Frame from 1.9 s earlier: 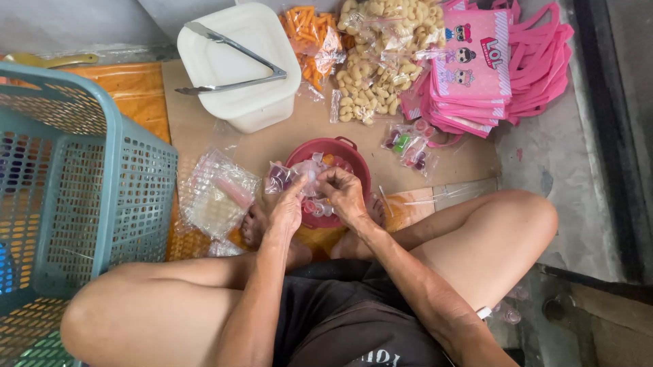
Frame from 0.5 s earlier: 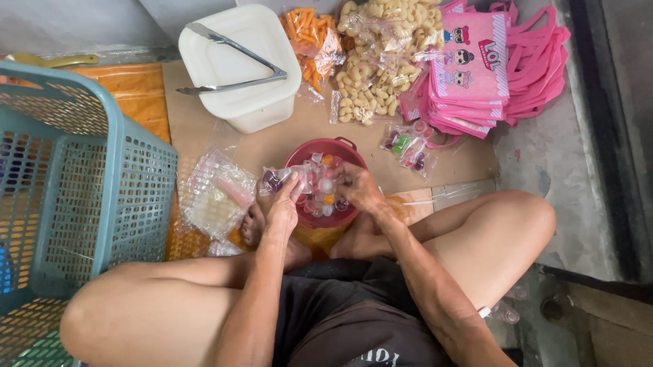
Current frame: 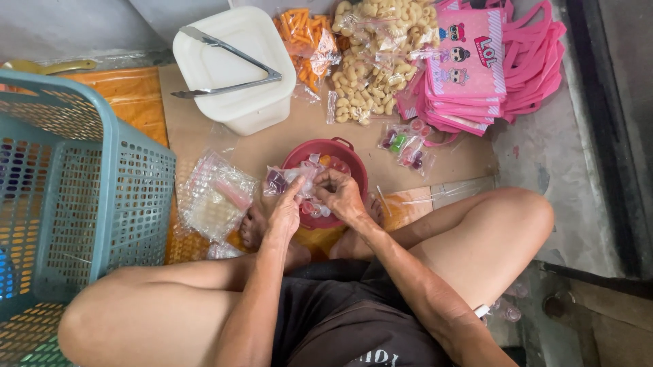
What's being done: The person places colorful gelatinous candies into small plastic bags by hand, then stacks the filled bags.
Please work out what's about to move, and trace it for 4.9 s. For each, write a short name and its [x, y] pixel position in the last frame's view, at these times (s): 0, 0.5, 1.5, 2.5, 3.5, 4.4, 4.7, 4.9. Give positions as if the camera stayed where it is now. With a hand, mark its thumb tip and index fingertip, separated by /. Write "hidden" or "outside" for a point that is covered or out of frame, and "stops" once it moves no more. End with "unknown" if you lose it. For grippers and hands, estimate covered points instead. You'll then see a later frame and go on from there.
small clear bag of purple and white jellies: [289, 181] [286, 185] [319, 189] [318, 189] [316, 189] [321, 193] stops
left hand: [308, 181]/[286, 177] [301, 172]/[295, 170] [317, 181]/[312, 181] [305, 175]/[305, 179] [315, 179]/[314, 187] stops
right hand: [313, 191]/[312, 181] [302, 190]/[305, 187] [322, 179]/[325, 163] [328, 174]/[333, 162] [319, 183]/[327, 166] [330, 181]/[338, 170] stops

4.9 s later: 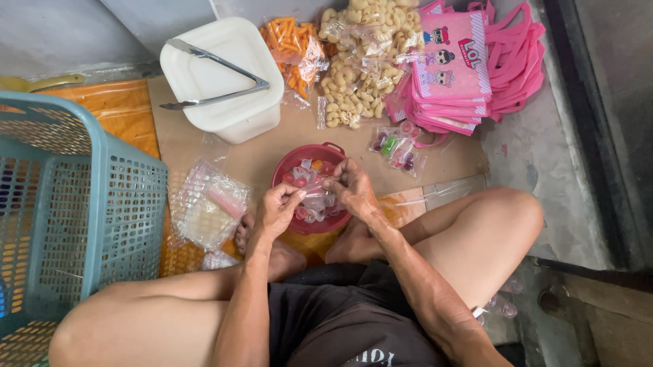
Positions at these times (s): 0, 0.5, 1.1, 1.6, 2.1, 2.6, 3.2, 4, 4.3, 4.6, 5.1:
small clear bag of purple and white jellies: [315, 198] [388, 146] [401, 147] stops
small clear bag of orange and white jellies: hidden hidden hidden [245, 164] [295, 178] [263, 187] [258, 188] [271, 186] [270, 188] [257, 184] [257, 181]
left hand: [302, 193]/[304, 191] [258, 184]/[258, 185] [241, 173]/[230, 159] [254, 169]/[245, 167] [316, 189]/[302, 184] [264, 179]/[256, 192] [261, 175]/[256, 192] [294, 186]/[286, 181] [294, 188]/[293, 186] [275, 178]/[275, 177] [274, 182]/[274, 179]
right hand: [325, 183]/[333, 175] [411, 148]/[418, 147] [340, 163]/[350, 152] [330, 161]/[336, 154] [312, 183]/[314, 179] [311, 186]/[308, 181] [298, 198]/[289, 193] [298, 190]/[293, 180] [293, 196]/[290, 191] [312, 168]/[307, 162] [303, 187]/[303, 174]

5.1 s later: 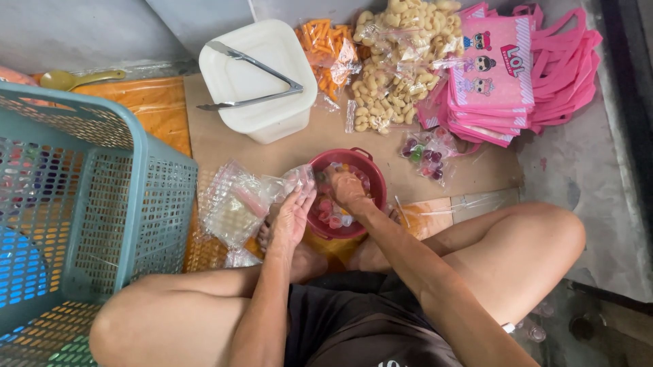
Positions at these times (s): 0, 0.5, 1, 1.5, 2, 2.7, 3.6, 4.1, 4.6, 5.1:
small clear bag of orange and white jellies: [286, 185] [297, 187] [305, 189] [312, 186] [313, 191] [302, 194] [293, 194] [297, 191] [303, 195] [302, 192]
white jelly candy: hidden [329, 183] [310, 188] [310, 181] [304, 184] [285, 190] [280, 191] [284, 188] hidden hidden
orange jelly candy: hidden hidden hidden hidden hidden hidden hidden [335, 177] [322, 196] [323, 192]
left hand: [302, 186]/[303, 183] [307, 188]/[309, 182] [316, 192]/[313, 191] [316, 189]/[312, 187] [319, 189]/[311, 184] [307, 185]/[302, 182] [304, 183]/[283, 187] [307, 180]/[294, 184] [314, 185]/[298, 183] [322, 191]/[307, 186]
right hand: [329, 191]/[329, 177] [327, 192]/[326, 177] [321, 202]/[319, 190] [325, 199]/[322, 203] [318, 205]/[311, 203] [345, 182]/[338, 175] [330, 173]/[336, 170] [337, 183]/[337, 172] [322, 204]/[323, 190] [328, 198]/[326, 199]

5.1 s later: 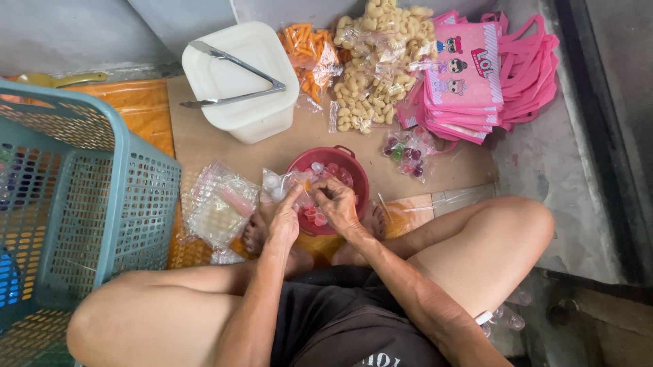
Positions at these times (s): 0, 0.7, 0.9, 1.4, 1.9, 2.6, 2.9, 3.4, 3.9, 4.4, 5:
small clear bag of orange and white jellies: [286, 188] [284, 188] [283, 189] [286, 189] [286, 188] [313, 192] [321, 199] stops
orange jelly candy: [305, 186] [283, 184] [280, 186] [290, 187] [284, 183] hidden hidden hidden hidden hidden hidden
orange jelly candy: hidden hidden hidden [317, 189] [301, 188] hidden hidden hidden hidden hidden hidden
left hand: [305, 187]/[291, 183] [303, 186]/[277, 182] [297, 183]/[271, 183] [307, 188]/[290, 184] [298, 182]/[293, 184] [303, 186]/[295, 173] [307, 185]/[310, 185] [317, 187]/[308, 175] [314, 191]/[305, 178] [314, 190]/[303, 175] [307, 190]/[293, 173]
right hand: [310, 191]/[309, 191] [329, 211]/[325, 204] [327, 203]/[331, 198] [308, 200]/[312, 187] [301, 201]/[308, 184] [328, 177]/[329, 172] [326, 178]/[331, 167] [326, 181]/[330, 172] [320, 188]/[325, 178] [318, 187]/[325, 178] [329, 180]/[337, 176]

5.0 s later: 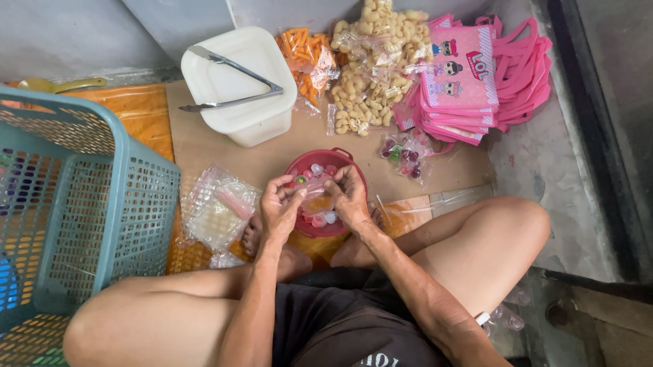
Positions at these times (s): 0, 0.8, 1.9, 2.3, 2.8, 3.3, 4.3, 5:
left hand: [305, 192]/[290, 175] [308, 191]/[299, 184] [313, 193]/[304, 179] [313, 193]/[301, 183] [314, 193]/[300, 180] [303, 188]/[294, 182] [309, 186]/[302, 181] [294, 183]/[289, 185]
right hand: [327, 182]/[335, 178] [318, 195]/[323, 183] [318, 190]/[323, 180] [322, 187]/[326, 180] [324, 184]/[328, 179] [330, 179]/[336, 175] [332, 177]/[329, 179] [312, 188]/[313, 191]

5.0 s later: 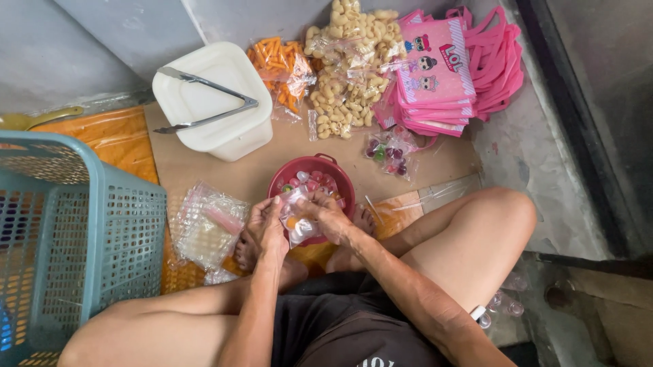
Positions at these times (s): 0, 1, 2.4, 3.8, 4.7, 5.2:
small clear bag of orange and white jellies: [299, 217] [402, 137] stops
pack of empty clear plastic bags: [208, 227] [207, 224] [219, 221] [196, 220] [211, 218] [214, 215]
left hand: [277, 195]/[272, 198] [205, 228]/[206, 227] [209, 205]/[211, 202] [193, 193]/[180, 188] [185, 204]/[186, 195] [188, 196]/[184, 188]
right hand: [295, 199]/[297, 201] [333, 202]/[340, 184] [331, 206]/[339, 192] stops

